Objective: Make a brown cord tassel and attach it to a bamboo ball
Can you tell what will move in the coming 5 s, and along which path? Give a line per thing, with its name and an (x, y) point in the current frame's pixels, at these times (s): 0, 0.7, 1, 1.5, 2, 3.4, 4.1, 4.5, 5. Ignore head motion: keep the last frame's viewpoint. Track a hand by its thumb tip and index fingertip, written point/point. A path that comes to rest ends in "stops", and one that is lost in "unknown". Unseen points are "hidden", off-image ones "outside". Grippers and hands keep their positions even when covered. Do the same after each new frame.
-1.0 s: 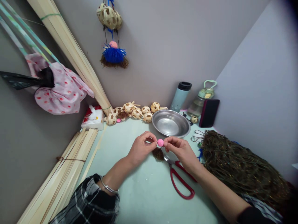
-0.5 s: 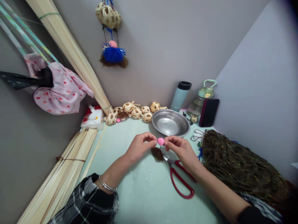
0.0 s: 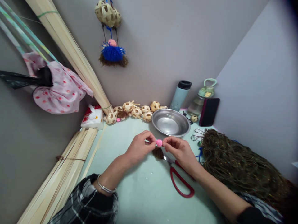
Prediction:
brown cord tassel: (158, 152) (151, 146) (145, 148) (157, 158) (145, 164) (157, 158) (158, 159) (160, 158) (166, 149)
pink bead: (159, 143) (148, 134) (150, 137) (161, 149) (162, 150) (159, 156) (161, 158) (163, 157) hidden
woven bamboo ball: (111, 118) (111, 118) (111, 118) (111, 118) (111, 118) (111, 118) (110, 116) (123, 113) (154, 126)
thin bamboo stick: hidden (164, 140) (173, 141) (178, 143) (187, 146) (187, 146) (187, 146) hidden hidden
left hand: (156, 143)/(155, 145) (147, 134)/(145, 134) (151, 135)/(146, 136) (158, 142)/(155, 142) (165, 146)/(163, 147) (158, 141)/(154, 149) (117, 126)/(116, 117) (121, 115)/(117, 111) (151, 128)/(148, 119)
right hand: (161, 143)/(163, 146) (167, 141)/(167, 143) (171, 142)/(169, 142) (160, 151)/(160, 150) (159, 158)/(155, 147) (160, 152)/(160, 152) (160, 150)/(161, 156) (163, 147)/(162, 149) (176, 148)/(168, 145)

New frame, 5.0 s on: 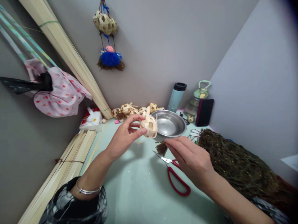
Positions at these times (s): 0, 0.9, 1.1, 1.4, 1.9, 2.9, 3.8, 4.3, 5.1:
brown cord tassel: (162, 149) (164, 156) (165, 158) (163, 160) (166, 151) (162, 158) (159, 157) (151, 161) (162, 154)
pink bead: hidden hidden hidden hidden (169, 147) hidden (160, 152) (157, 154) (162, 147)
woven bamboo ball: (149, 126) (156, 134) (156, 136) (155, 138) (161, 138) (155, 149) (152, 142) (159, 134) (171, 130)
left hand: (147, 129)/(145, 120) (156, 139)/(155, 127) (155, 137)/(154, 127) (154, 134)/(154, 128) (156, 134)/(155, 130) (154, 141)/(155, 142) (154, 151)/(160, 133) (157, 140)/(169, 136) (166, 143)/(166, 144)
right hand: (171, 147)/(163, 145) (166, 147)/(165, 152) (166, 148)/(162, 149) (163, 152)/(158, 151) (168, 137)/(169, 140) (160, 147)/(162, 144) (165, 141)/(167, 145) (161, 147)/(161, 148) (163, 144)/(163, 146)

